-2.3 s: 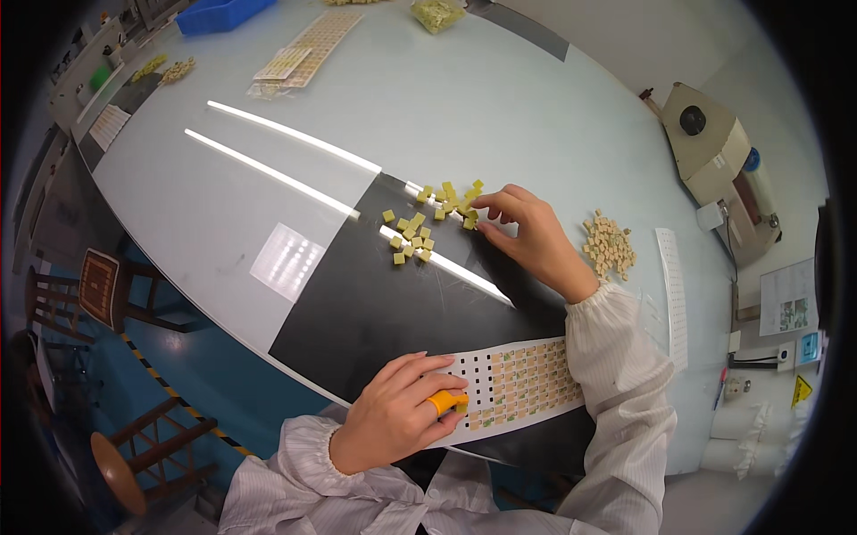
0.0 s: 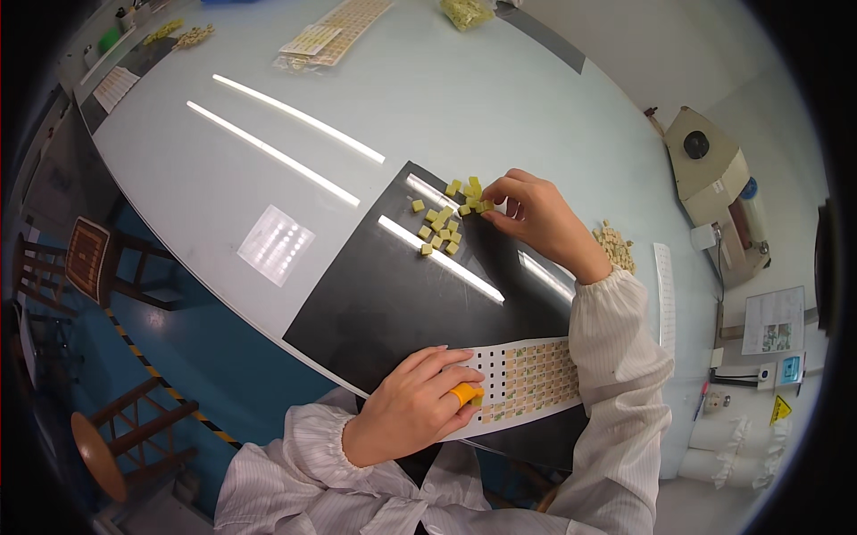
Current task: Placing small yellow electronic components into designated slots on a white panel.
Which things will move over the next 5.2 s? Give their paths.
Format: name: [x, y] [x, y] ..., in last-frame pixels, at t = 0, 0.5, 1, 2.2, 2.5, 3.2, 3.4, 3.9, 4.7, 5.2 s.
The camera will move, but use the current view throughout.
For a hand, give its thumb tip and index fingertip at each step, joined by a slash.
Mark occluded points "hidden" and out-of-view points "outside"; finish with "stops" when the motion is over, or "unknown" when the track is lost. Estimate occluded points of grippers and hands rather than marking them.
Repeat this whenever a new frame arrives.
white perforated sheet of tan adhesive pads: [506, 384] [506, 384] [512, 361] [512, 358] [511, 357] [511, 359] [511, 363] [510, 366] [507, 357] [506, 355]
row of small yellow cubes: [485, 206] [499, 239] [482, 391] [477, 394] [476, 394] [472, 394] [473, 397] [472, 401] stops
left hand: [472, 409]/[473, 387] [472, 407]/[469, 388] [466, 405]/[462, 377] [459, 397]/[464, 381] [457, 397]/[464, 382] [461, 399]/[465, 379] [464, 403]/[467, 381] [455, 404]/[464, 388] [460, 408]/[466, 388] [462, 408]/[461, 393]
right hand: [489, 215]/[489, 201] [502, 253]/[500, 238] [492, 402]/[490, 387] [490, 416]/[496, 403] [490, 413]/[496, 399] [503, 405]/[504, 391] [514, 398]/[515, 389] [489, 413]/[493, 402] [491, 400]/[492, 402] [486, 403]/[488, 405]

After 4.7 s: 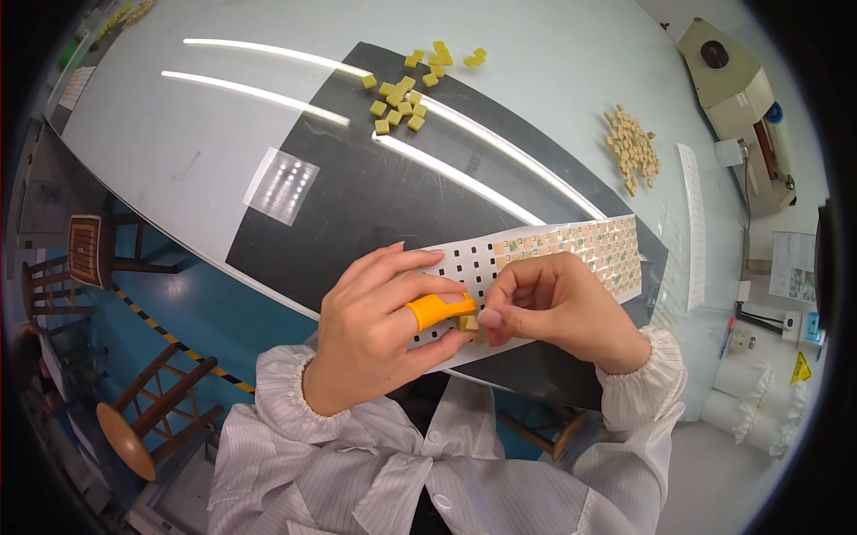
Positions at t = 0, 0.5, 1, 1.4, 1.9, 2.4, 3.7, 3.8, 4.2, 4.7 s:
white perforated sheet of tan adhesive pads: [506, 262] [504, 260] [503, 260] [504, 258] [481, 273] [504, 262] [507, 284] [504, 278] [504, 270] [503, 269]
right hand: [485, 320]/[488, 322] [478, 324]/[483, 326] [479, 322]/[482, 326] [476, 325]/[484, 324] [474, 313]/[487, 301] [477, 337]/[486, 322] [494, 347]/[504, 340] [492, 335]/[500, 333] [480, 320]/[486, 328] [478, 321]/[479, 330]

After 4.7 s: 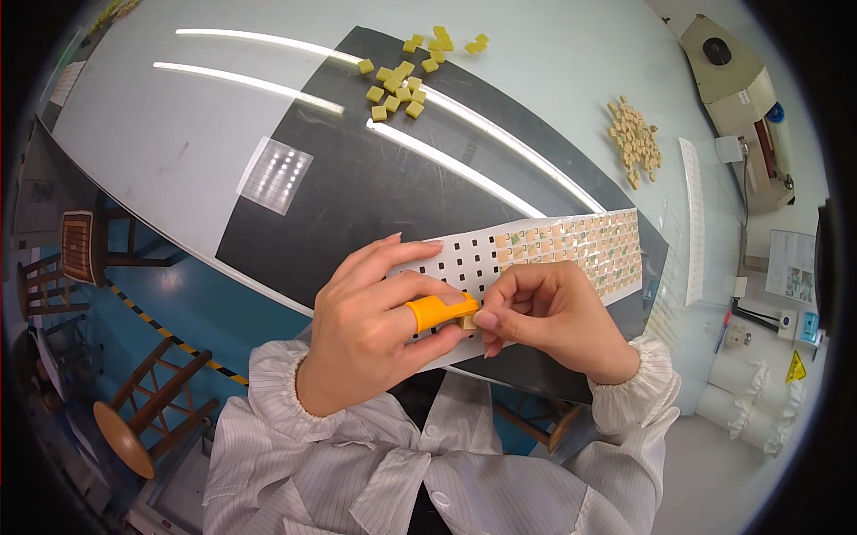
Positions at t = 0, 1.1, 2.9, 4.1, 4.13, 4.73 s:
white perforated sheet of tan adhesive pads: [506, 262] [509, 282] [504, 267] [505, 264] [505, 264] [510, 283]
right hand: [480, 317]/[481, 325] [506, 327]/[511, 313] [477, 316]/[486, 321] [477, 331]/[490, 318] [477, 330]/[491, 319] [511, 340]/[513, 327]

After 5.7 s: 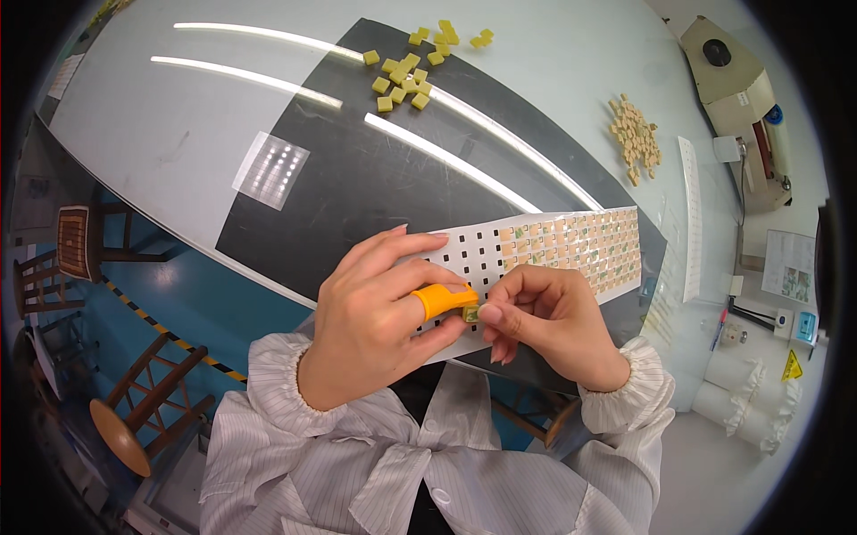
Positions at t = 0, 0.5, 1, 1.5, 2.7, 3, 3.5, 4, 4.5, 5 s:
white perforated sheet of tan adhesive pads: [508, 265] [508, 264] [506, 264] [510, 256] [517, 280] [522, 275] stops
row of small yellow cubes: [469, 314] [469, 314] [468, 315] [465, 311] [457, 316] [483, 319] [486, 323] [487, 323] [486, 326] [489, 332]
yellow cube with adhesive pad: hidden hidden hidden hidden [537, 282] [558, 266] [587, 242] stops
left hand: [452, 315]/[450, 298] [453, 314]/[451, 297] [451, 316]/[450, 298] [452, 315]/[448, 296] [439, 319]/[448, 300] [464, 325]/[478, 304] [471, 332]/[480, 305] [469, 329]/[477, 308] stops

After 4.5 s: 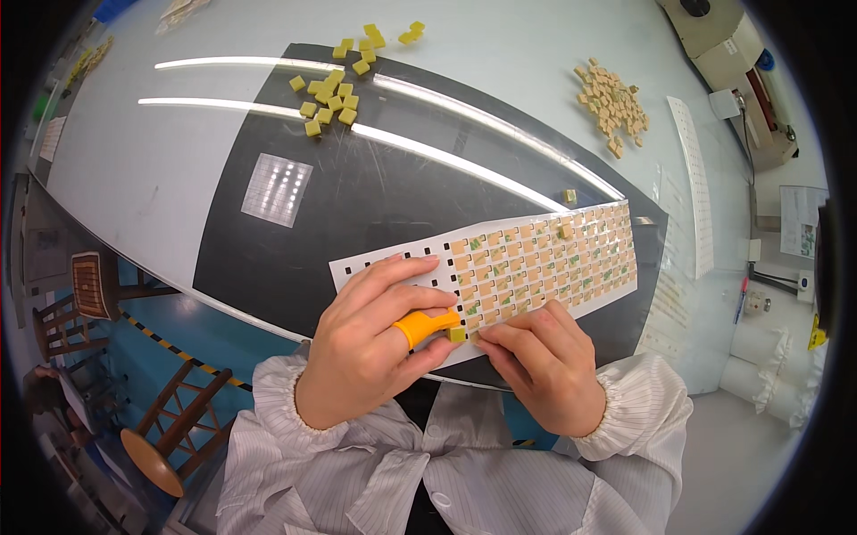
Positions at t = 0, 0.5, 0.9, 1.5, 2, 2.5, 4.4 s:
right hand: [490, 346]/[492, 334] [493, 345]/[503, 337] [480, 339]/[488, 340] [475, 340]/[483, 345] [472, 339]/[481, 342] [471, 346]/[485, 324] [504, 339]/[515, 332]

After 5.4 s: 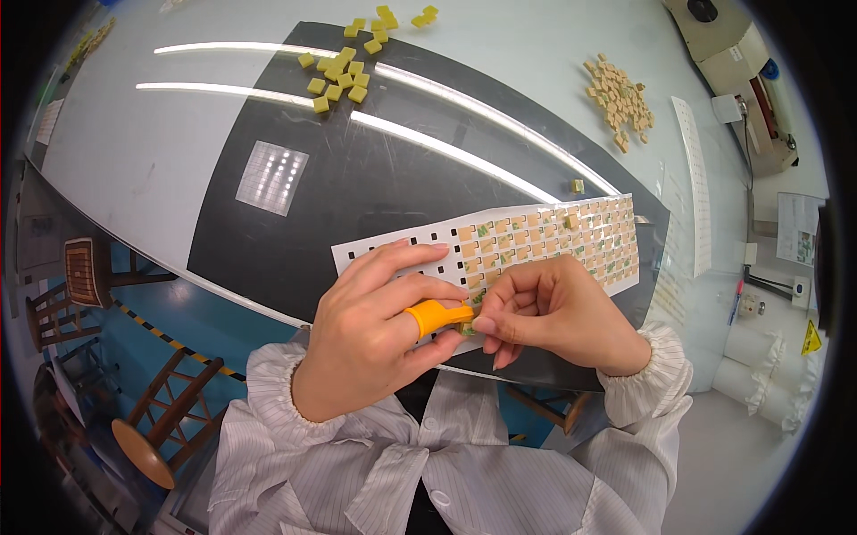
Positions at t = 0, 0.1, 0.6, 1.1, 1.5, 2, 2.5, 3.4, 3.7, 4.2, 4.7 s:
row of small yellow cubes: [465, 328] [465, 328] [465, 330] [467, 325] [472, 318] [480, 320] [483, 320] [486, 319] [486, 317] [484, 321] [473, 312]
second row of small yellow cubes: hidden hidden hidden hidden hidden hidden [382, 81] [380, 62] [371, 47] [390, 55] [498, 314]
right hand: [481, 326]/[484, 332] [481, 326]/[484, 332] [474, 327]/[484, 331] [487, 318]/[503, 314] [603, 166]/[614, 157] [395, 113]/[407, 90] [385, 89]/[397, 74] [380, 74]/[385, 58] [377, 51]/[375, 38] [393, 71]/[383, 56] [506, 324]/[492, 304]

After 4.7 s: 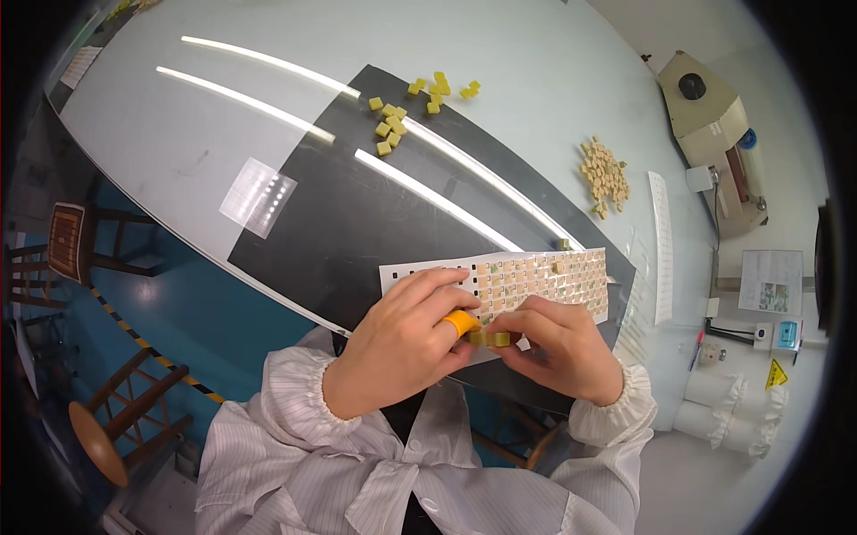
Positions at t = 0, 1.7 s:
second row of small yellow cubes: [498, 338] [481, 341]
right hand: [502, 348]/[496, 329] [485, 356]/[488, 335]

